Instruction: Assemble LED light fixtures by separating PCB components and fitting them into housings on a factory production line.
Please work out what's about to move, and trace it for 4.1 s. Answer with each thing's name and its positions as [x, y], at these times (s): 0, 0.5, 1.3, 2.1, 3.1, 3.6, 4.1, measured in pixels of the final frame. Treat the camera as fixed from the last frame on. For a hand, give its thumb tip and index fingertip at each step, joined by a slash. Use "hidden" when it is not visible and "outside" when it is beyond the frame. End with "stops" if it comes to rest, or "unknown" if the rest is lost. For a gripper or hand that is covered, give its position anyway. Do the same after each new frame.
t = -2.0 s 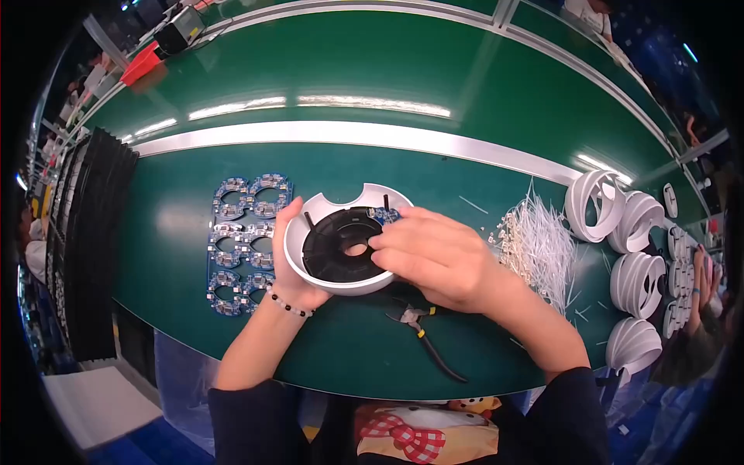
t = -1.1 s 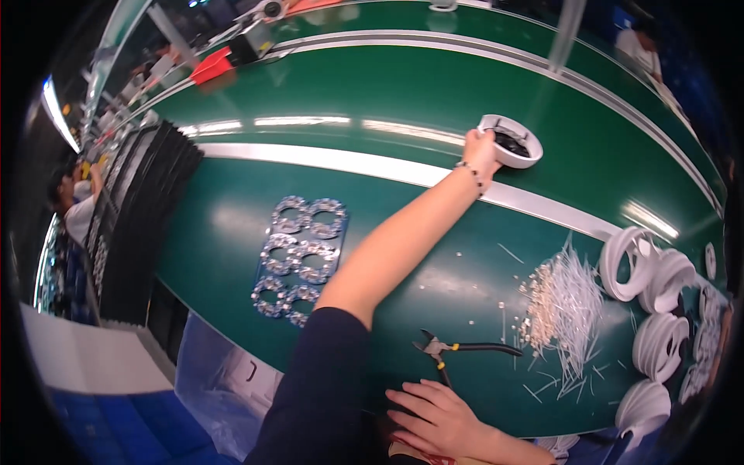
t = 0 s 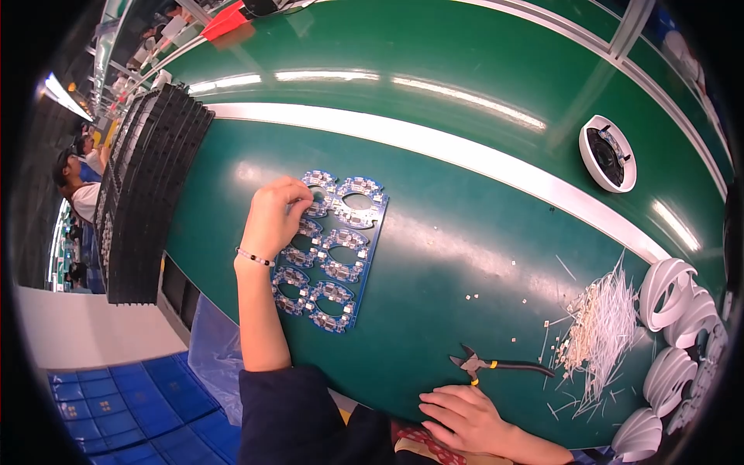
left hand: [307, 201]/[308, 198] [373, 228]/[375, 225] [354, 255]/[356, 250] [438, 323]/[448, 316] [347, 260]/[346, 255] [359, 254]/[363, 247] [336, 244]/[335, 239]

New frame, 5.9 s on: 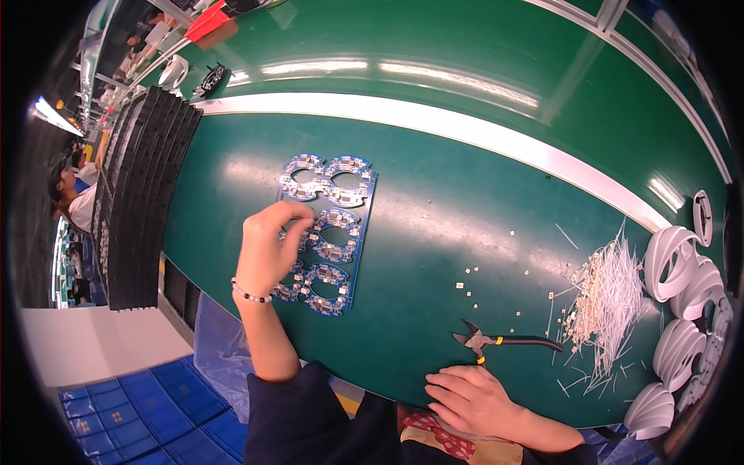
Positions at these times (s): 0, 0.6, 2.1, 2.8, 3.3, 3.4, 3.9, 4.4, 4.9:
left hand: [312, 221]/[313, 214] [337, 219]/[337, 211] [303, 237]/[305, 229] [312, 235]/[312, 226] [383, 264]/[392, 250] [368, 254]/[374, 240] [332, 242]/[333, 235] [401, 271]/[412, 265] [307, 235]/[307, 226]

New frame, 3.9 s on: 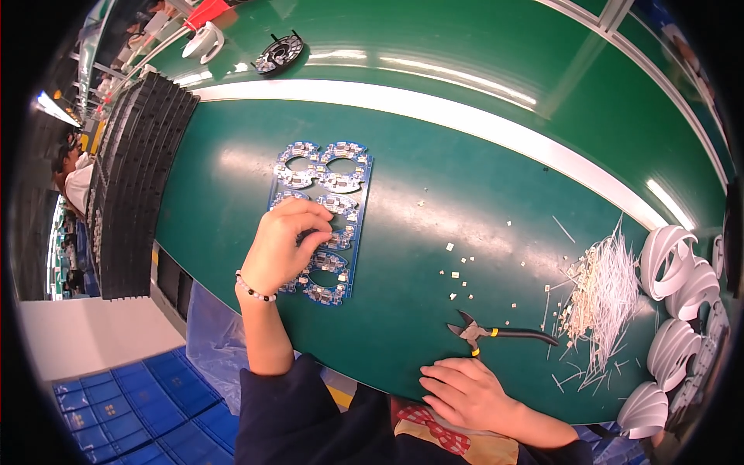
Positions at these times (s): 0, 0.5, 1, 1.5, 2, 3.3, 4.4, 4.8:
left hand: [326, 234]/[326, 227] [394, 264]/[406, 258] [300, 226]/[300, 217] [294, 226]/[294, 219] [391, 268]/[407, 254] [284, 223]/[285, 220] [274, 219]/[275, 212] [295, 218]/[302, 211]

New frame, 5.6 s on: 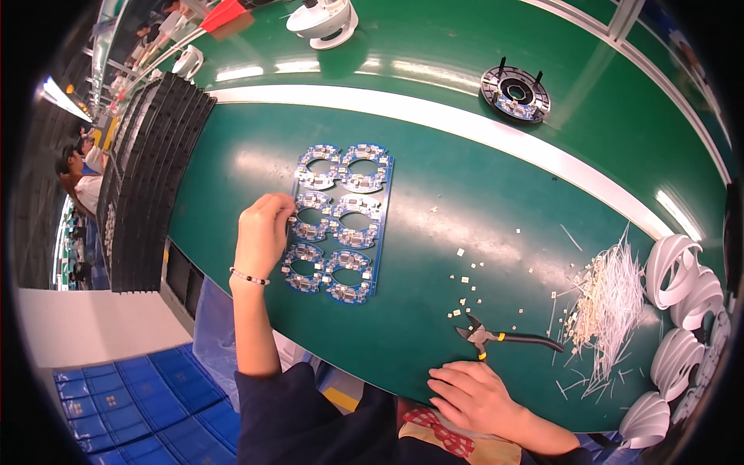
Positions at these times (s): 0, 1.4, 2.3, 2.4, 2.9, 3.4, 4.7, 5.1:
black disc with blue circuit board: [515, 94] [477, 94] [455, 154] [461, 170] [481, 218] [454, 246] [420, 215] [461, 127]
white plastic ring housing: [671, 270] [666, 257] [526, 308] [569, 284] [509, 231] [456, 252] [419, 210] [463, 129]
left hand: [287, 207]/[289, 204] [444, 84]/[435, 75] [417, 170]/[410, 137] [432, 195]/[420, 153] [391, 233]/[461, 166] [402, 199]/[462, 184] [357, 192]/[420, 159] [417, 92]/[451, 93]
right hand: [436, 400]/[435, 384] [623, 284]/[629, 296] [495, 346]/[543, 246] [520, 325]/[606, 219] [449, 282]/[564, 166] [429, 309]/[515, 185] [380, 272]/[481, 150] [457, 364]/[496, 281]

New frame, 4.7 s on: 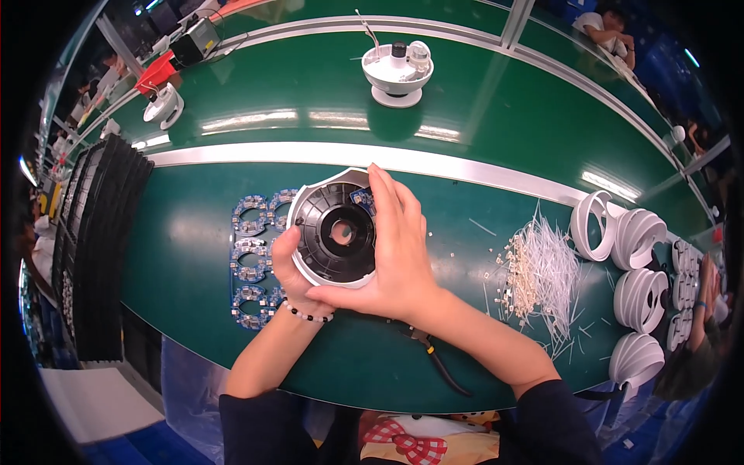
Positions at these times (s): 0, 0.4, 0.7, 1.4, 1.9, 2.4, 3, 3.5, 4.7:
black disc with blue circuit board: [338, 234] [363, 158] [342, 98] [574, 138] stops
white plastic ring housing: [337, 230] [366, 160] [346, 99] [574, 138] stops
black and yellow cutting pliers: [429, 342] [429, 342] [429, 342] [505, 103] [467, 54] [483, 58] [534, 19] [610, 18] [526, 68]
white dome base with lens and wires: [398, 72] [398, 72] [398, 72] [398, 72] [398, 72] [398, 72] [509, 91] [540, 84] [563, 127]
white dome base with lens and wires: [164, 105] [164, 105] [164, 105] [164, 105] [164, 105] [164, 105] [164, 105] [164, 105] [248, 88]
left hand: [285, 225]/[332, 192] [327, 138]/[356, 134] [323, 92]/[328, 93] [421, 60]/[407, 36] [429, 69]/[424, 72] [444, 64]/[436, 68] [508, 100]/[502, 112] [527, 119]/[510, 67] [268, 73]/[268, 88]
right hand: [317, 291]/[376, 171] [411, 363]/[421, 279] [443, 385]/[447, 316] [542, 119]/[534, 83] [506, 54]/[481, 39] [519, 60]/[509, 54] [569, 43]/[553, 12] [629, 49]/[628, 25] [552, 88]/[540, 42]

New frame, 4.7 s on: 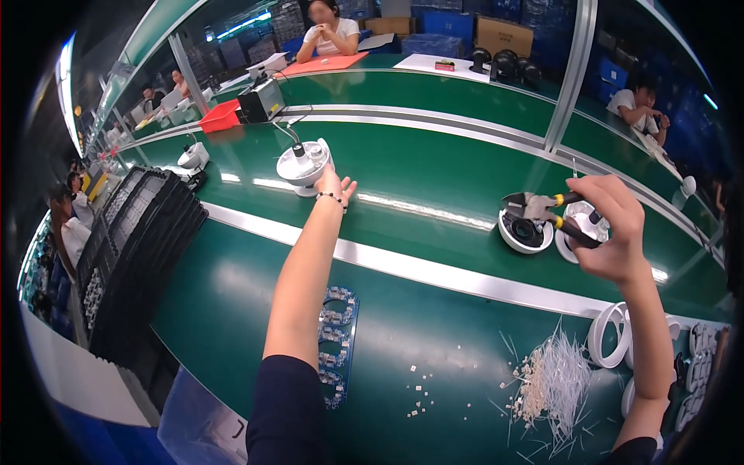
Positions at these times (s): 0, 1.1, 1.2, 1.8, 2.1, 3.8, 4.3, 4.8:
black and yellow cutting pliers: [558, 210] [496, 187] [498, 187] [572, 345] [442, 462] [440, 437] stops
white dome base with lens and wires: [305, 165] [429, 196] [431, 196] [460, 168] [458, 185] [500, 239] stops
left hand: [326, 160]/[324, 172] [425, 249]/[418, 201] [428, 251]/[422, 202] [460, 202]/[454, 177] [458, 197]/[459, 192] unknown
right hand: [579, 224]/[574, 185] [531, 224]/[540, 188] [533, 224]/[544, 192] [567, 374]/[589, 343] outside/[466, 443] outside/[454, 431] outside/[435, 449] outside/[434, 448]

